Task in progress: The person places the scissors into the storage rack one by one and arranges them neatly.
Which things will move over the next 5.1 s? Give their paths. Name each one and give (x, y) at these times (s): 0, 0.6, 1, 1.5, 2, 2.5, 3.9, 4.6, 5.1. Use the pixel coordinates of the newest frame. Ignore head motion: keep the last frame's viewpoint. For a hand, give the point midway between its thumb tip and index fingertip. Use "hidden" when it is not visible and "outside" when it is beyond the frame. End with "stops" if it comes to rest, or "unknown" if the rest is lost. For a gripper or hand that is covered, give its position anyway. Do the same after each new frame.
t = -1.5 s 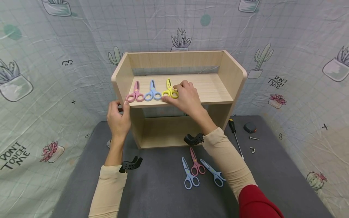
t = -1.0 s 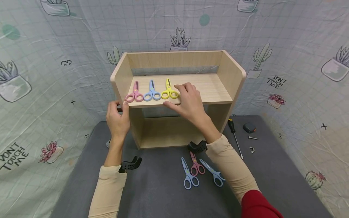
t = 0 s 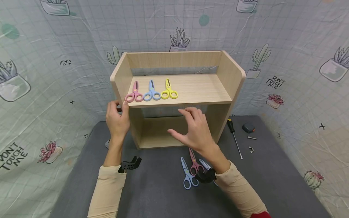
right hand: (173, 122) (175, 139) (176, 146) (179, 156) (182, 161) (183, 167) (185, 180) (188, 184) (188, 181)

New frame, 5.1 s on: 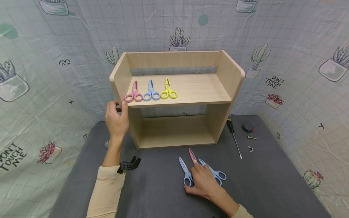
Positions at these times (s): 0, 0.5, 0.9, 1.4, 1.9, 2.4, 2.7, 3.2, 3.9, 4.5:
light blue scissors: (187, 173) (186, 171) (184, 167) (183, 162) (183, 157) (184, 149) (184, 138) (185, 118) (187, 98) (187, 91)
right hand: (188, 182) (186, 178) (183, 174) (183, 170) (183, 165) (184, 157) (184, 147) (185, 127) (186, 107) (186, 98)

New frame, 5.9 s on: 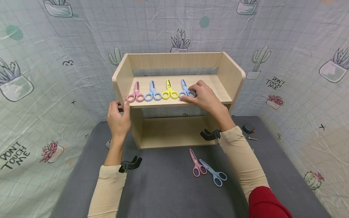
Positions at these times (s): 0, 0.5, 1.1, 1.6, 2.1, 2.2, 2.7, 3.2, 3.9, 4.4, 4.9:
right hand: (184, 95) (184, 93) (184, 94) (188, 95) (190, 104) (190, 106) (193, 121) (194, 140) (199, 157) (199, 164) (197, 170)

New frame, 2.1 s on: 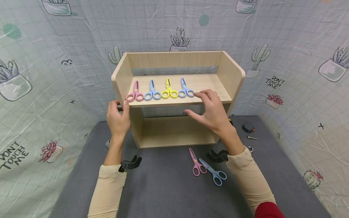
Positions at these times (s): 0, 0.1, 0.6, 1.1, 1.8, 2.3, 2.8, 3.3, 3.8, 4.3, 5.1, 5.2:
right hand: (189, 104) (190, 105) (192, 120) (194, 139) (199, 156) (198, 164) (196, 169) (196, 171) stops

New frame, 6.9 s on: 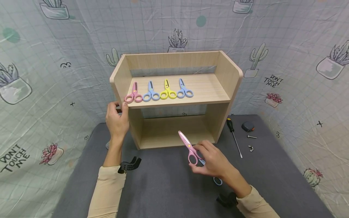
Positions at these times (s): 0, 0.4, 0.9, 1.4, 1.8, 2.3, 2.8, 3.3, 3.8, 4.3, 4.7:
pink scissors: (191, 150) (193, 136) (198, 105) (200, 89) stops
right hand: (191, 157) (193, 145) (198, 114) (200, 97) (199, 94) (197, 94) (197, 93) (200, 97) (202, 113) (203, 130) (203, 143)

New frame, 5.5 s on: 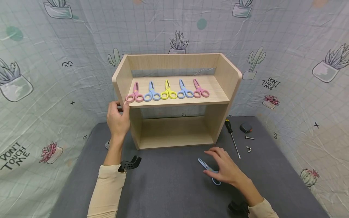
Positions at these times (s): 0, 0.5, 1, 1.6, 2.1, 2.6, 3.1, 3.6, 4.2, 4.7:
light blue scissors: (212, 171) (212, 171) (212, 171) (212, 173) (213, 173) (214, 173) (213, 171) (212, 168) (212, 158) (214, 151)
right hand: (204, 163) (204, 170) (208, 175) (211, 177) (214, 179) (214, 179) (214, 179) (212, 176) (212, 166) (214, 159)

